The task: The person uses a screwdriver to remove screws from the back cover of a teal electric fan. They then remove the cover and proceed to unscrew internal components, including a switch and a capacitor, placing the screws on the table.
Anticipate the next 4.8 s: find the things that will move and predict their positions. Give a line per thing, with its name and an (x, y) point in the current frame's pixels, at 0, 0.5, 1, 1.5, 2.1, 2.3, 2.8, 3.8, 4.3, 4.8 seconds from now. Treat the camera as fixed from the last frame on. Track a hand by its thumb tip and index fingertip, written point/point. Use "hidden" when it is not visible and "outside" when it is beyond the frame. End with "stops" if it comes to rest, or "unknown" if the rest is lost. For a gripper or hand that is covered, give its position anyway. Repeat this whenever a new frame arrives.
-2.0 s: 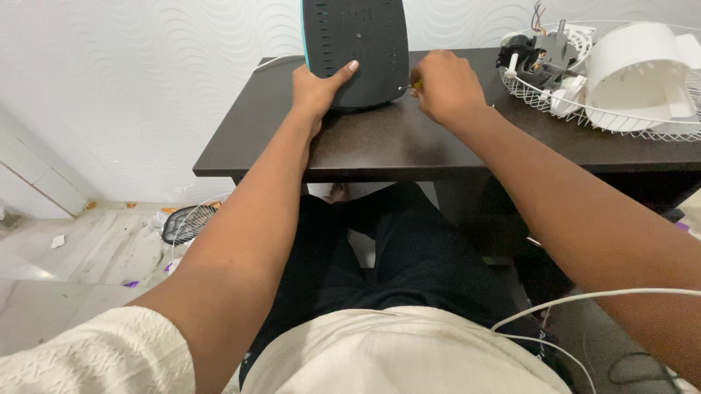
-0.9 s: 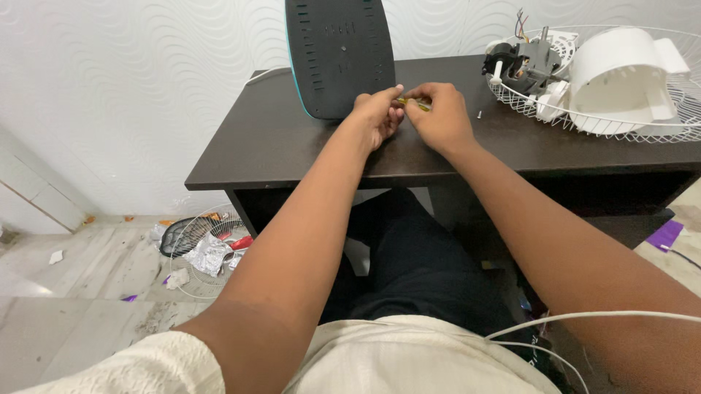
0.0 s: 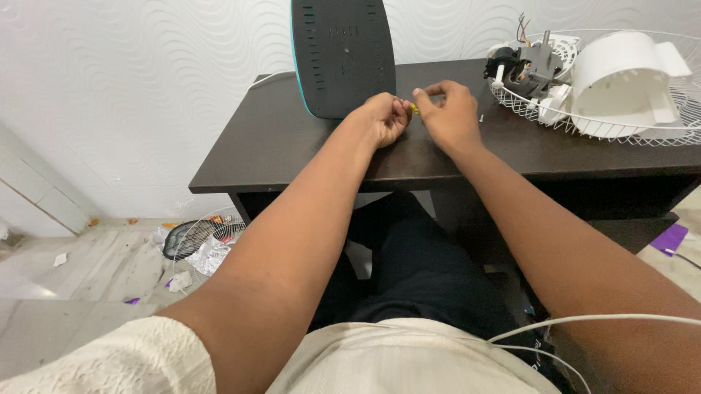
left hand: (402, 105)/(407, 104) (408, 88)/(412, 102) (409, 88)/(414, 102) (410, 89)/(414, 99) (411, 90)/(416, 99) (410, 91)/(416, 102) (415, 88)/(418, 98) (322, 76)/(298, 66) stops
right hand: (420, 96)/(430, 96) (416, 103)/(416, 91) (423, 94)/(423, 90) (427, 90)/(429, 93) (423, 95)/(423, 91) (425, 92)/(426, 86) (421, 97)/(427, 90) (426, 90)/(427, 95) (425, 90)/(427, 89) (424, 92)/(426, 88)

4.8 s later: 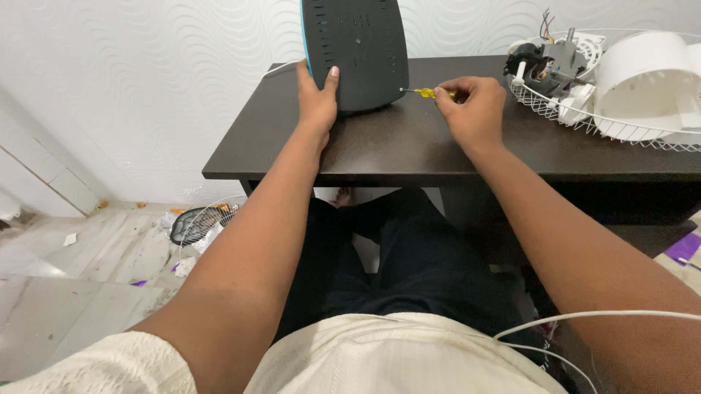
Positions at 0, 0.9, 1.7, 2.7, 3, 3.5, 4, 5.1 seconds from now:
yellow-handled screwdriver: (428, 93) (424, 89) (427, 84) (432, 80) (431, 82) (431, 78) stops
left hand: (334, 69)/(313, 56) (339, 69)/(321, 54) (359, 59)/(351, 58) (420, 75)/(426, 87) (418, 77)/(430, 82) (419, 72)/(431, 81) (420, 69)/(430, 79) (427, 59)/(433, 73)
right hand: (439, 90)/(442, 86) (424, 84)/(438, 83) (427, 81)/(432, 79) (434, 82)/(431, 62) (437, 68)/(444, 71) (438, 66)/(445, 62) (437, 65)/(445, 59) (445, 66)/(448, 59)

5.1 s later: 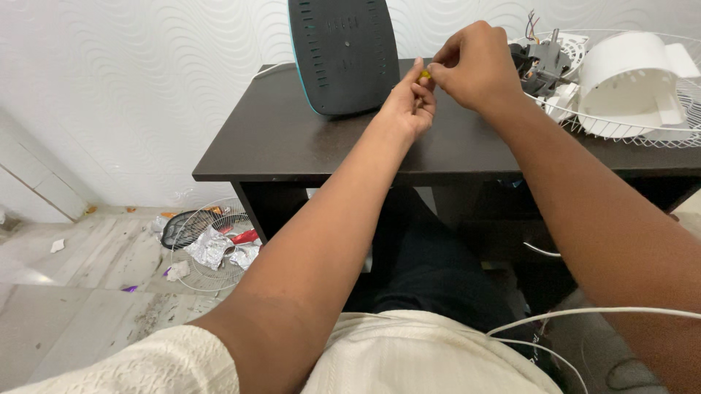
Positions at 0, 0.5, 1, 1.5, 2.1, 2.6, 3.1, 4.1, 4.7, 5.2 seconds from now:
yellow-handled screwdriver: (425, 74) (427, 80) (426, 82) (427, 80) (427, 81) (426, 83) (427, 83) (367, 96) stops
left hand: (419, 57)/(426, 72) (421, 60)/(429, 78) (421, 61)/(427, 79) (418, 72)/(425, 83) (417, 72)/(423, 84) (417, 72)/(424, 83) (417, 78)/(426, 85) (381, 99)/(368, 84) (378, 103)/(368, 90) (377, 103)/(370, 94)
right hand: (437, 65)/(440, 57) (436, 70)/(444, 71) (432, 72)/(441, 72) (431, 80)/(434, 68) (437, 81)/(434, 70) (437, 83)/(434, 74) (430, 84)/(434, 73) (398, 97)/(409, 90) (404, 98)/(408, 98) (441, 93)/(442, 87)

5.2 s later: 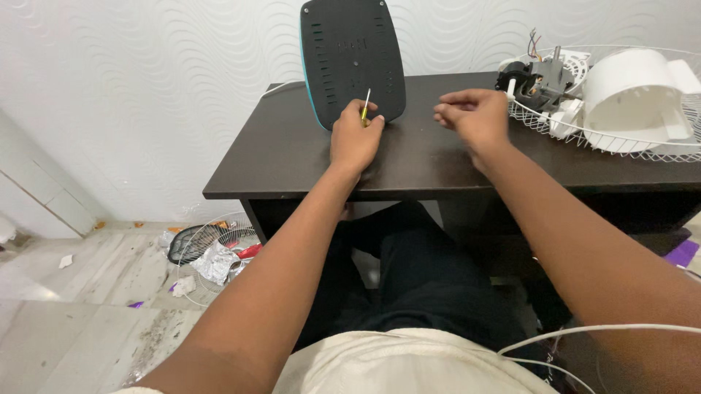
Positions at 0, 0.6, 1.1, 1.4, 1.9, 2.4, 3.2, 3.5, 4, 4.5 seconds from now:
teal fan base with black cover: (355, 63) (355, 63) (355, 63) (355, 63) (355, 63) (347, 66) (394, 60) stops
yellow-handled screwdriver: (365, 112) (365, 113) (366, 112) (368, 112) (397, 88) (409, 92) (424, 90) (407, 94) (399, 120) (401, 120)
small silver screw: (307, 11) (307, 11) (307, 11) (307, 11) hidden hidden (387, 114) (371, 117) stops
left hand: (379, 119)/(371, 110) (380, 121)/(374, 113) (380, 120)/(376, 115) (376, 110)/(378, 116) (384, 67)/(378, 75) (313, 14)/(301, 14) (381, 98)/(355, 95) (362, 92)/(351, 90) (360, 91)/(359, 90) (361, 92)/(359, 91)
right hand: (441, 109)/(442, 103) (504, 129)/(504, 125) (501, 137)/(499, 129) (507, 110)/(507, 96) (395, 97)/(398, 62) (409, 103)/(403, 107) (408, 93)/(406, 104) (401, 104)/(409, 102) (394, 122)/(394, 120) (392, 124)/(393, 119)

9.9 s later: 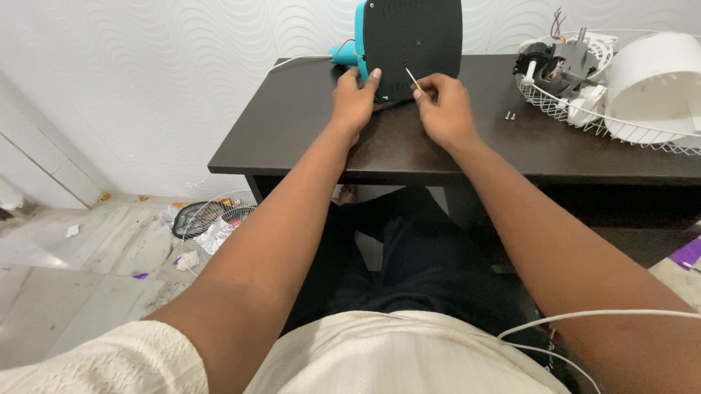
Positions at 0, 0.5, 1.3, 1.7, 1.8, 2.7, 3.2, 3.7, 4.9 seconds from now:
yellow-handled screwdriver: (418, 86) (402, 90) (415, 80) (476, 82) (517, 74) (531, 106) (464, 114) (439, 115) (415, 107)
small silver screw: (386, 97) (384, 100) (392, 93) (427, 100) (436, 102) (514, 117) stops
left hand: (378, 70)/(373, 71) (379, 70)/(375, 73) (377, 68)/(375, 71) (376, 68)/(374, 70) (375, 69)/(373, 70) (377, 71)/(370, 74) (353, 33)/(331, 31) (353, 30)/(339, 13) (384, 72)/(375, 75)
right hand: (416, 93)/(417, 90) (382, 103)/(393, 99) (395, 94)/(397, 88) (450, 87)/(454, 83) (485, 84)/(489, 80) (521, 121)/(527, 113) (453, 121)/(454, 116) (430, 127)/(436, 121) (406, 111)/(403, 104)

